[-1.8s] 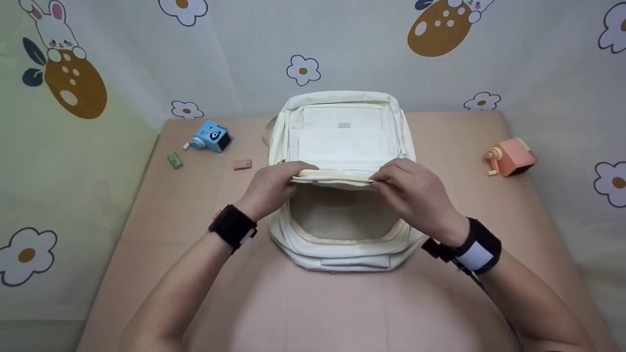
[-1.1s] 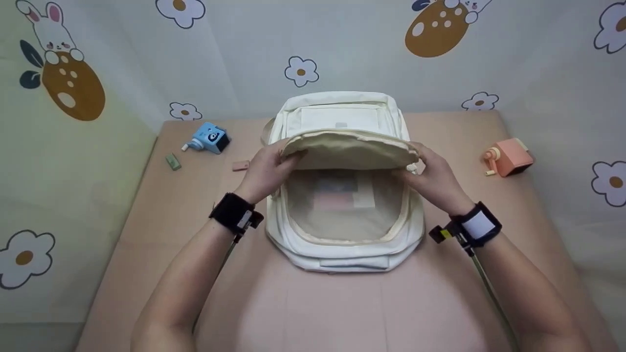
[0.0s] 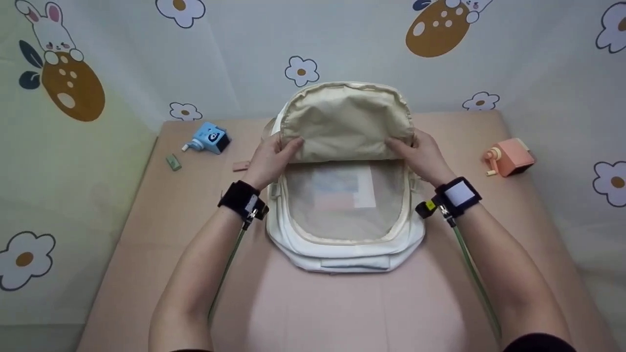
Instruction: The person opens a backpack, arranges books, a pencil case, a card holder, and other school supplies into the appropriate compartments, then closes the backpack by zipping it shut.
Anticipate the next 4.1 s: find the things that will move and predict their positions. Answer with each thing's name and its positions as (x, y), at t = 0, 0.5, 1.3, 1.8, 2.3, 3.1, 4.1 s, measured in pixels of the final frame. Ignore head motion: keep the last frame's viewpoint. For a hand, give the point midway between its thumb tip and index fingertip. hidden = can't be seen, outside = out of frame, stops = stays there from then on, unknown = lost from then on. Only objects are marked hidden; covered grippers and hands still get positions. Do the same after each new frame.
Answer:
pink crank pencil sharpener: (510, 157) (510, 157) (508, 155) (489, 135) (398, 174) (372, 180) (368, 182)
right hand: (385, 141) (464, 134) (509, 160) (487, 134) (401, 173) (368, 179) (367, 182)

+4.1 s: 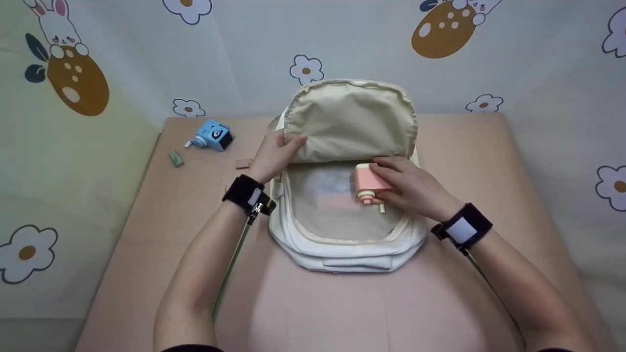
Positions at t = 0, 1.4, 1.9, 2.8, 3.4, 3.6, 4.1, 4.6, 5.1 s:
blue crank pencil sharpener: (214, 136) (214, 136) (214, 136) (217, 133) (218, 132) (218, 132) (221, 135) (239, 143) (287, 182)
left hand: (296, 145) (299, 144) (294, 147) (208, 135) (208, 138) (211, 139) (215, 141) (230, 149) (275, 189)
right hand: (370, 182) (389, 147) (388, 143) stops

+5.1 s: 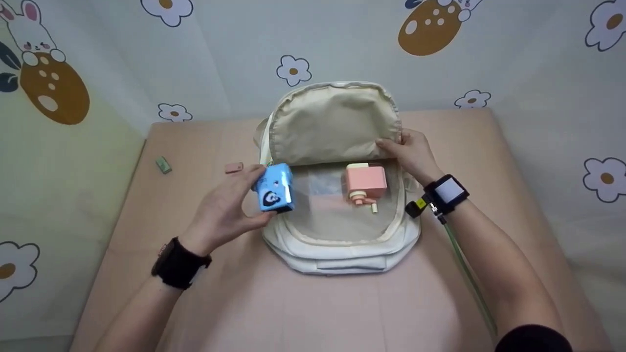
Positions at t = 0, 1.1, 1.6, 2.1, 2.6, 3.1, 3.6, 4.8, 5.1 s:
blue crank pencil sharpener: (275, 188) (327, 185) (327, 184) (326, 189) (326, 189) hidden hidden hidden hidden
left hand: (265, 194) (319, 187) (315, 179) (279, 127) (300, 178) (320, 229) (325, 242) (359, 237) (359, 240)
right hand: (375, 142) (375, 144) (375, 143) (376, 145) (389, 155) (397, 187) (398, 196) (386, 205) (399, 199)

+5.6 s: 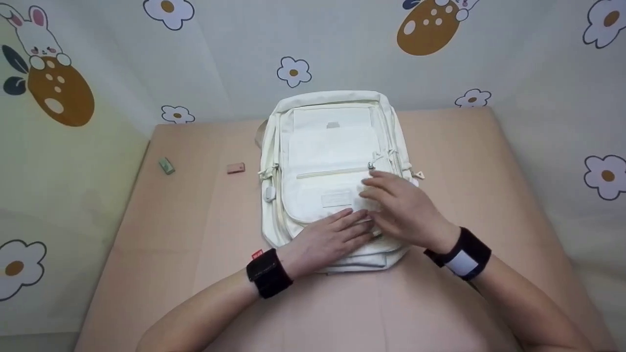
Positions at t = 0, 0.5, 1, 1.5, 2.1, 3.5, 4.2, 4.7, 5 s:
left hand: (356, 239) (320, 234) (269, 168) (267, 174) (267, 187) (270, 205) (268, 210) stops
right hand: (364, 204) (334, 223) (308, 236) (311, 239) (311, 239) (316, 244) (321, 247) (341, 238) (340, 237)

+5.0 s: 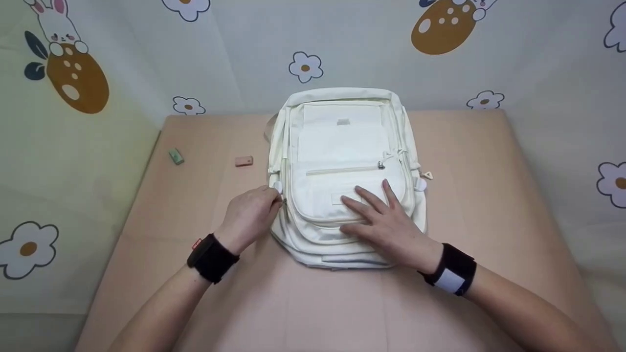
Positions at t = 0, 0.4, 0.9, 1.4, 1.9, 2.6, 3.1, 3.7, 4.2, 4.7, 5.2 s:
left hand: (276, 207) (281, 224) (282, 230) (283, 231) (289, 244) (314, 253) (312, 255) (324, 257) (348, 255) (315, 237) (309, 236)
right hand: (346, 233) (347, 233) (353, 231) (377, 229) (376, 229) (378, 227) (389, 209) (384, 202) (384, 203) (385, 203) (372, 236)

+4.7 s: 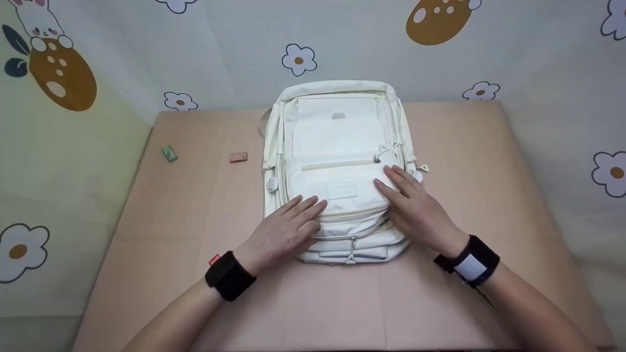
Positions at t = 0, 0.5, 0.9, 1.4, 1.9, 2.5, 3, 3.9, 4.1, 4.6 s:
left hand: (311, 232) (306, 231) (306, 233) (305, 233) (306, 233) (347, 236) (345, 232) (344, 232) (357, 229) (385, 229)
right hand: (381, 197) (369, 230) (351, 251) (363, 240) (394, 234) (392, 233) (392, 233) (416, 215) stops

